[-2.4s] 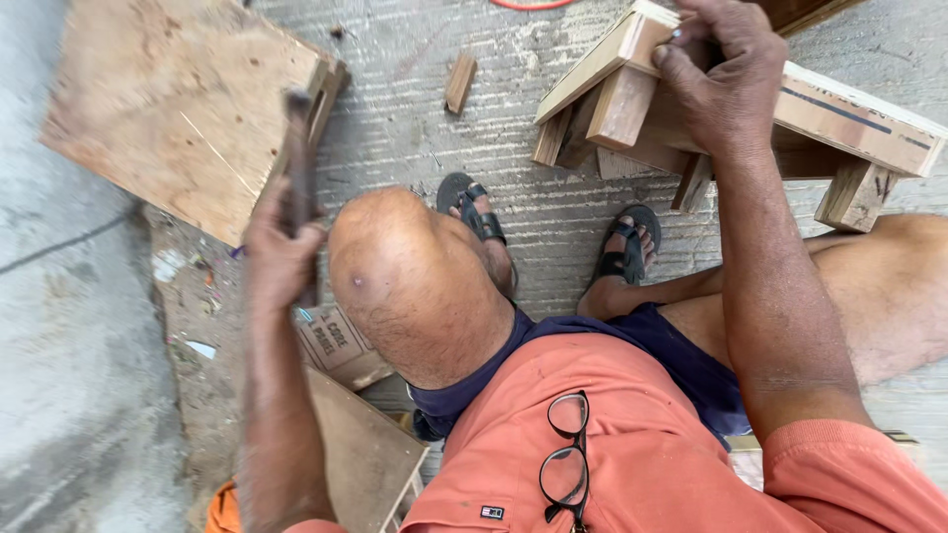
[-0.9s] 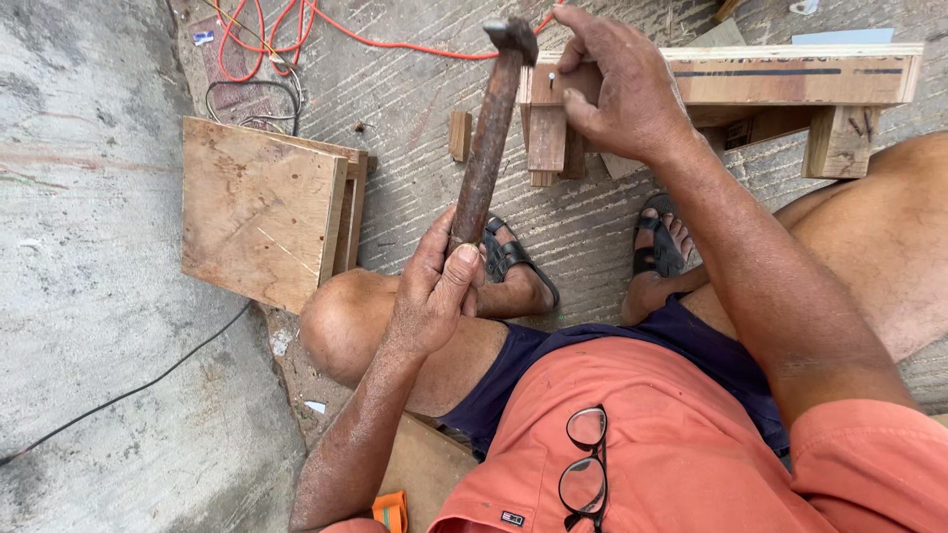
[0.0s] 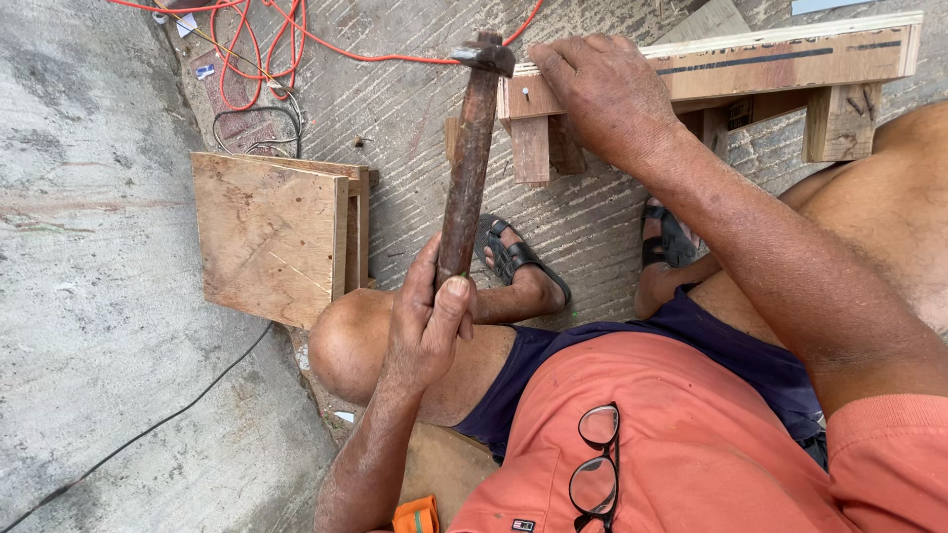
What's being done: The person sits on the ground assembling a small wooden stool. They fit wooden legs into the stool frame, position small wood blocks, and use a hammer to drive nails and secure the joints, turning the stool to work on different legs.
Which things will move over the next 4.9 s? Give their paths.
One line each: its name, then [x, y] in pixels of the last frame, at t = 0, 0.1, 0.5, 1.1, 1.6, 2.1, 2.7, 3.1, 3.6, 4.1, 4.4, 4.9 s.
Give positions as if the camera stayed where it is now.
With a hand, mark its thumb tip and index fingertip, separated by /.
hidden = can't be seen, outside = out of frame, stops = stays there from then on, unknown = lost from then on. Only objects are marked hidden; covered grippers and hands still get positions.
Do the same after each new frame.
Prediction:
hammer: [471, 163] [476, 164] [283, 491] [403, 191] [456, 188] [458, 191] [130, 268] [379, 174] [196, 185] [207, 232] [481, 200] [438, 190]
left hand: [455, 285]/[447, 233] [455, 288]/[448, 241] [414, 377]/[408, 361] [439, 298]/[407, 270] [433, 288]/[431, 289] [448, 281]/[441, 276] [307, 353]/[319, 337] [384, 314]/[378, 280] [347, 325]/[355, 308] [377, 328]/[374, 291] [462, 268]/[447, 250] [435, 268]/[428, 258]
right hand: [568, 83]/[539, 50] [566, 84]/[540, 51] [558, 91]/[534, 55] [554, 100]/[531, 57] [547, 106]/[530, 57] [551, 98]/[531, 57] [555, 93]/[537, 60] [554, 91]/[533, 55] [552, 106]/[538, 61] [556, 100]/[538, 65] [554, 100]/[541, 65] [556, 104]/[542, 72]

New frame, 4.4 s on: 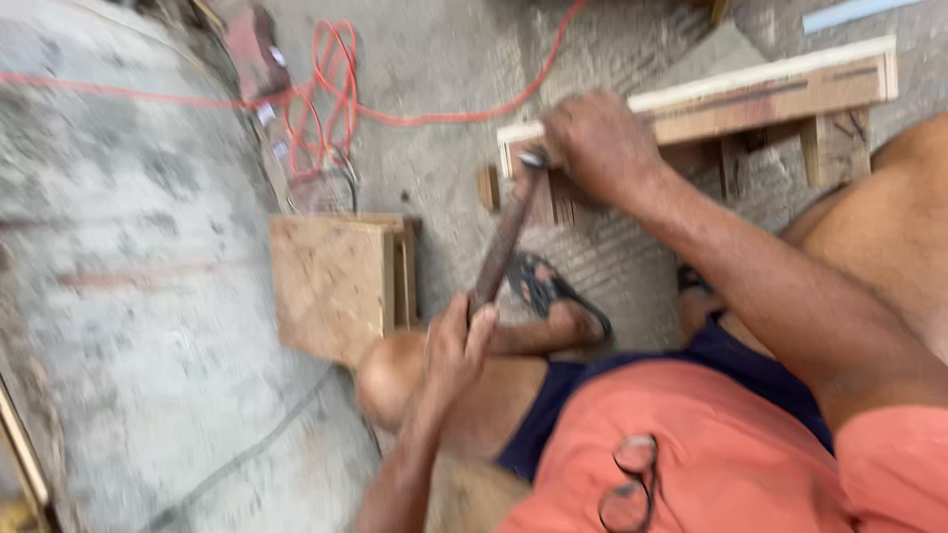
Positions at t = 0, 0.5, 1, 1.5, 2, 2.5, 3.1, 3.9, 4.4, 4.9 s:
small wooden stool: [702, 130] [705, 135] [710, 133] [696, 125] [693, 124] [691, 127] [659, 111] [542, 128] [572, 120] [586, 108]
hammer: [504, 244] [468, 238] [415, 283] hidden hidden hidden hidden hidden hidden hidden
long dark wood block: [581, 201] [581, 201] [581, 201] [581, 201] [565, 193] [587, 187] [602, 131] [602, 175] [661, 141] [644, 144]
left hand: [489, 307]/[476, 291] [467, 308]/[463, 299] [442, 321]/[442, 329] [376, 331]/[367, 322] [594, 206]/[553, 176] [616, 183]/[565, 159] [628, 149]/[573, 133] [624, 173]/[589, 162] [684, 160]/[637, 135] [658, 169]/[618, 128]
right hand: [566, 149]/[551, 121] [570, 152]/[553, 126] [590, 157]/[565, 114] [603, 143]/[576, 94] [601, 145]/[569, 98] [603, 139]/[570, 90] [646, 46]/outside [603, 86]/[625, 9] [690, 136]/[702, 19] [700, 115]/[707, 28]

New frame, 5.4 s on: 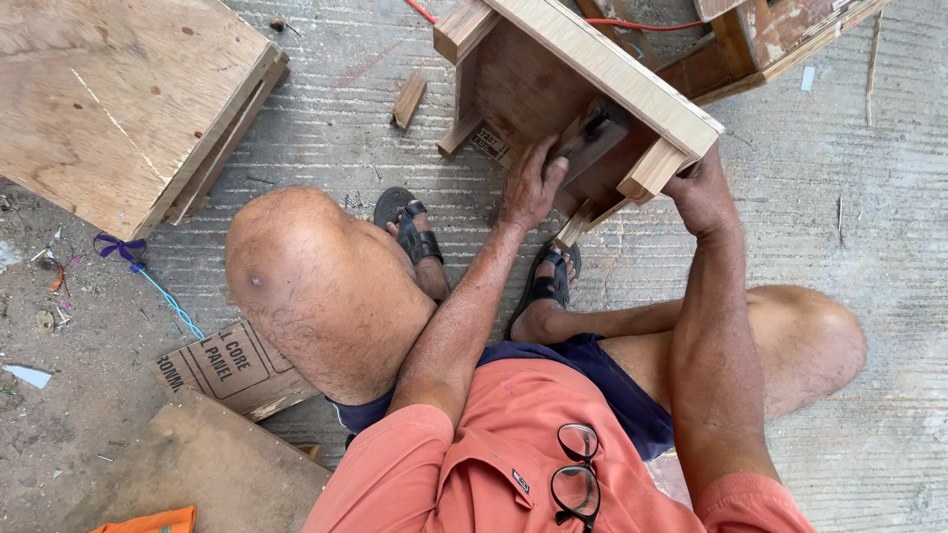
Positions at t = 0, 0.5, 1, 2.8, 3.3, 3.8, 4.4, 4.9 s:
small wooden stool: [570, 101] [561, 106] [548, 111] hidden hidden [603, 103] [536, 110] [536, 110]
long dark wood block: [582, 148] [589, 173] [587, 186] hidden hidden hidden [575, 198] [575, 198]
metal nail: hidden hidden hidden hidden hidden hidden [399, 146] [504, 151]
left hand: [569, 160]/[553, 129] [578, 194]/[571, 156] [596, 183]/[595, 151] [584, 407]/[600, 370] [370, 245]/[372, 241] [377, 243]/[377, 243] [379, 165]/[366, 158] [386, 157]/[381, 154]
right hand: [640, 174]/[678, 115] [654, 175]/[677, 114] [680, 143]/[677, 115] unknown

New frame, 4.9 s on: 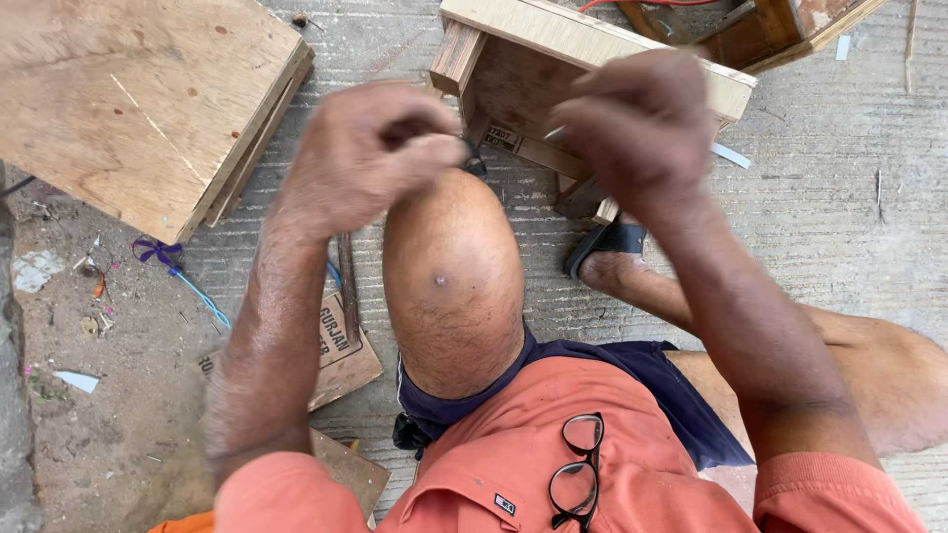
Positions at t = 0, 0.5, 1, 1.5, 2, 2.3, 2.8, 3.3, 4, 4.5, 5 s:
hammer: [348, 284] [337, 240] [229, 148] [641, 167] [653, 149] [664, 134] [622, 124] [591, 145] [742, 21] [506, 11] outside
metal nail: [555, 133] [744, 80] [705, 83] [664, 84] [647, 90] [646, 90] [654, 90] [654, 90] [654, 90] [654, 90] hidden
left hand: [434, 146]/[426, 143] [370, 272]/[355, 273] [254, 195]/[237, 169] [594, 273]/[606, 199] [597, 194]/[592, 156] [604, 180]/[589, 139] [573, 177]/[564, 141] [556, 181]/[548, 157] [605, 172]/[594, 116] [486, 213]/[491, 198] [534, 233]/[557, 146]
right hand: [573, 114]/[580, 114] [726, 88]/[725, 84] [685, 95]/[689, 89] [651, 95]/[657, 89] [636, 100]/[641, 90] [633, 99]/[637, 92] [613, 125]/[649, 72] [576, 182]/[682, 80] [576, 180]/[684, 73] [575, 178]/[676, 76] [572, 179]/[670, 78]

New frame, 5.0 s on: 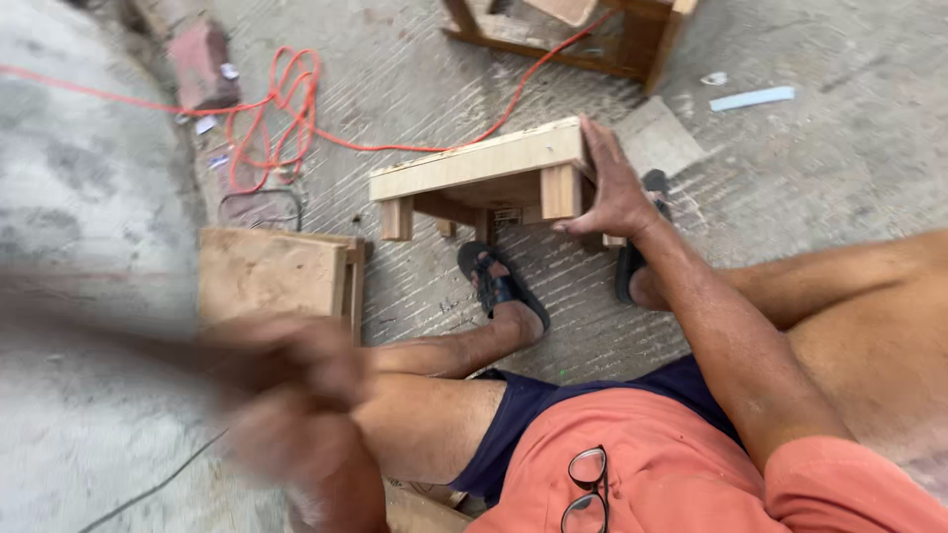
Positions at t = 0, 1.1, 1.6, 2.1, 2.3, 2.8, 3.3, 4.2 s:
small wooden stool: [483, 181] [484, 182] [484, 184] [503, 187] [503, 187] [501, 184] [502, 177] [534, 148]
hammer: [133, 348] [268, 340] [353, 251] [300, 310] hidden hidden hidden hidden
long dark wood block: [586, 223] [586, 223] [586, 223] [586, 223] [586, 223] [586, 223] [584, 187] [550, 197]
left hand: [299, 392]/[308, 334] [418, 311]/[423, 285] [432, 315]/[437, 285] [331, 353]/[328, 360] [410, 359]/[409, 366] [300, 376]/[288, 368] [614, 192]/[573, 151] [559, 187]/[529, 181]
right hand: [556, 233]/[582, 114] [555, 235]/[581, 121] [554, 240]/[580, 119] [603, 166]/[599, 89] [605, 102]/[588, 86] [562, 143]/[572, 89] [532, 163]/[508, 100] [603, 109]/[572, 30]

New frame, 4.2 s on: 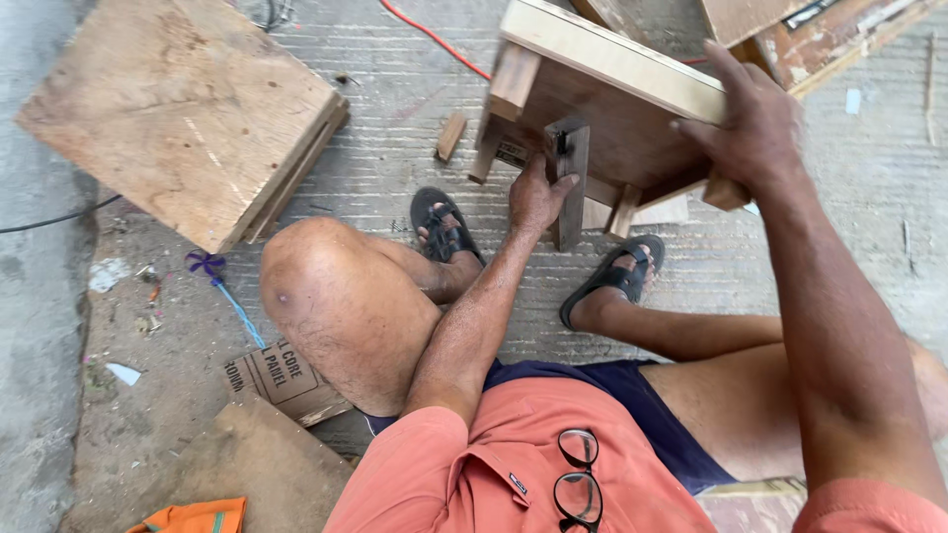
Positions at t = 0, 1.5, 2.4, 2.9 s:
small wooden stool: [615, 126] [633, 152] [621, 156] [646, 164]
long dark wood block: [567, 181] [550, 147] [534, 139] [540, 145]
left hand: [580, 177]/[552, 155] [563, 162]/[505, 134] [552, 149]/[499, 102] [574, 150]/[529, 99]
right hand: [678, 133]/[709, 47] [688, 172]/[695, 123] [682, 174]/[689, 129] [730, 164]/[726, 133]

